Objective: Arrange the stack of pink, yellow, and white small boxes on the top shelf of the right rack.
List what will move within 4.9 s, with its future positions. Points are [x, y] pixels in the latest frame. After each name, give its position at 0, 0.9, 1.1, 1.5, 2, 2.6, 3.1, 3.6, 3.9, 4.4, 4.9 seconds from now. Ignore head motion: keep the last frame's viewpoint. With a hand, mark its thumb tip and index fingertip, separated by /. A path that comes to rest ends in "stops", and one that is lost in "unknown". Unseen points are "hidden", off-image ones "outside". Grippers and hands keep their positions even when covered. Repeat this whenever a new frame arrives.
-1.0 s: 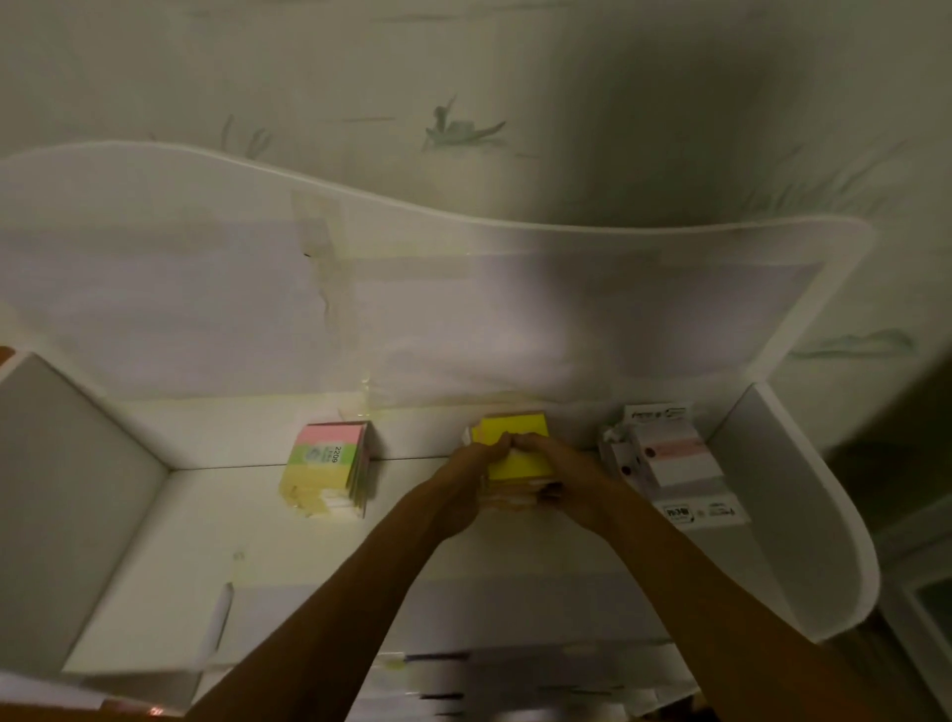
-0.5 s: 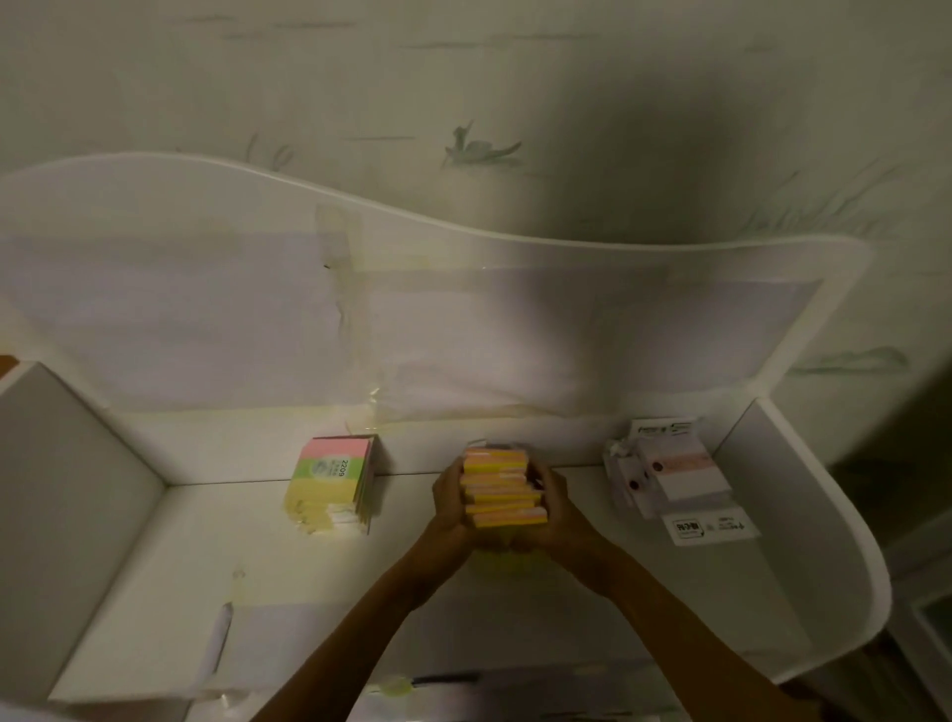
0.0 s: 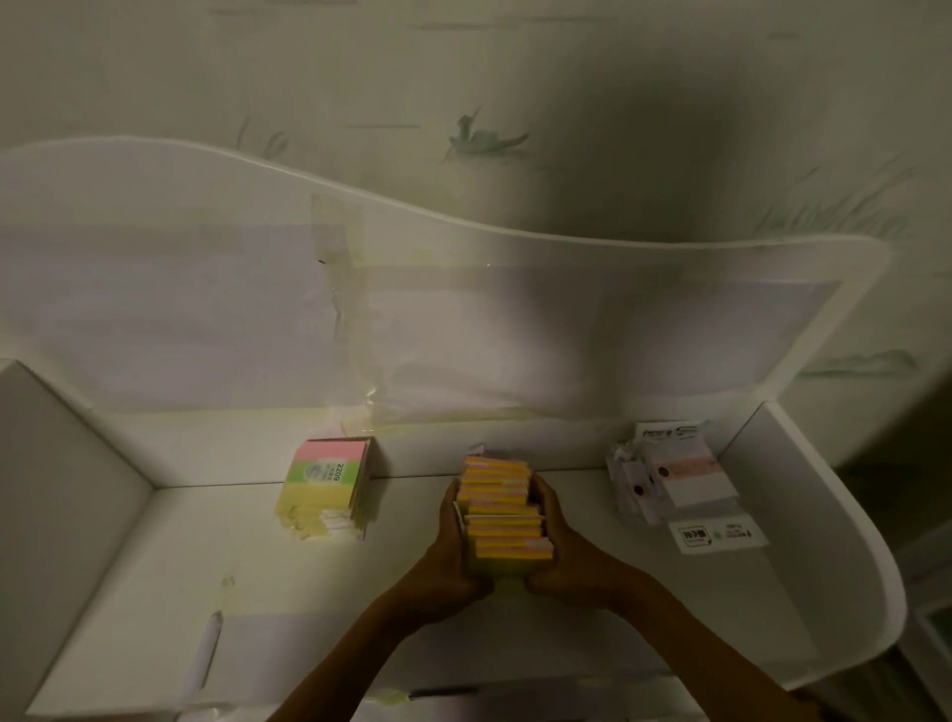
stack of yellow packs: [501, 515] [483, 506] [474, 477] [463, 471] [468, 473] [474, 471] [466, 476] stops
stack of white packets: [683, 482] [683, 482] [683, 482] [683, 482] [683, 482] [683, 482] [648, 475] [671, 482] [662, 485] [656, 504] [616, 496]
left hand: [494, 580]/[472, 480] [478, 542]/[485, 485] [468, 488]/[471, 489] [446, 451]/[459, 468] [442, 444]/[462, 458] [463, 451]/[429, 448] [623, 504]/[596, 435] [679, 458]/[646, 474] [692, 461]/[669, 466] [675, 479]/[663, 457] [678, 530]/[595, 447]
right hand: [515, 580]/[525, 470] [505, 550]/[487, 464] [486, 490]/[470, 481] [472, 465]/[458, 469] [475, 453]/[454, 462] [490, 428]/[518, 434] [655, 449]/[678, 408] [701, 458]/[694, 467] [673, 455]/[667, 472] [689, 485]/[662, 471] [641, 531]/[656, 447]

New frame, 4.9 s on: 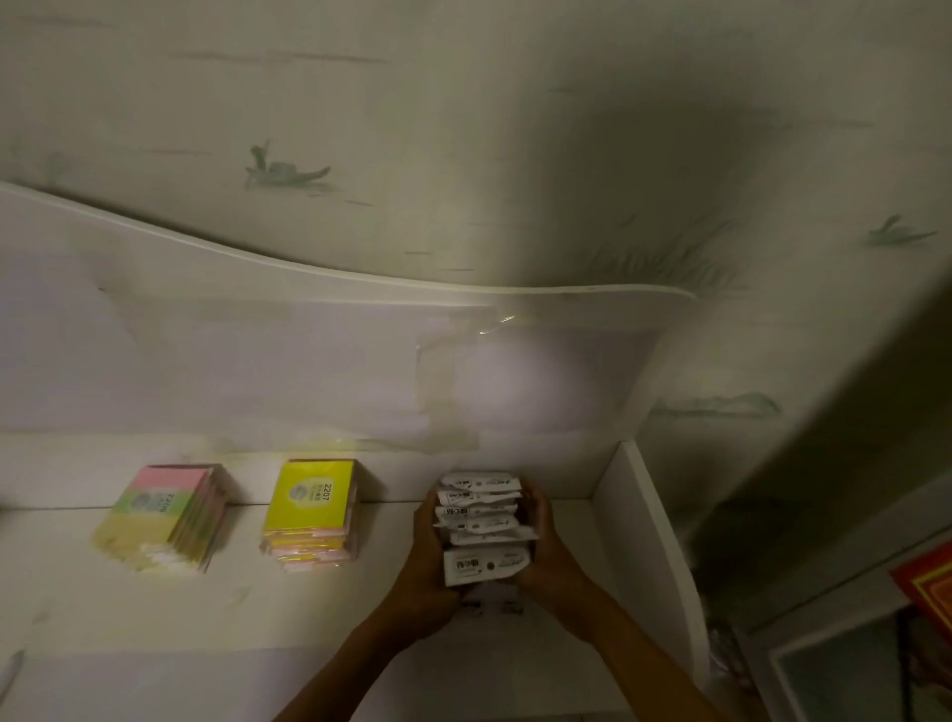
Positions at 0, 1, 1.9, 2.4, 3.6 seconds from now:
stack of white packets: [483, 530] [479, 535] [480, 516] stops
left hand: [506, 575]/[447, 483] [496, 572]/[472, 471] [467, 511]/[475, 492] [462, 481]/[475, 495] [459, 478]/[471, 480]
right hand: [477, 573]/[511, 484] [484, 580]/[501, 487] [488, 513]/[476, 500] [494, 494]/[481, 489] [490, 482]/[477, 497]

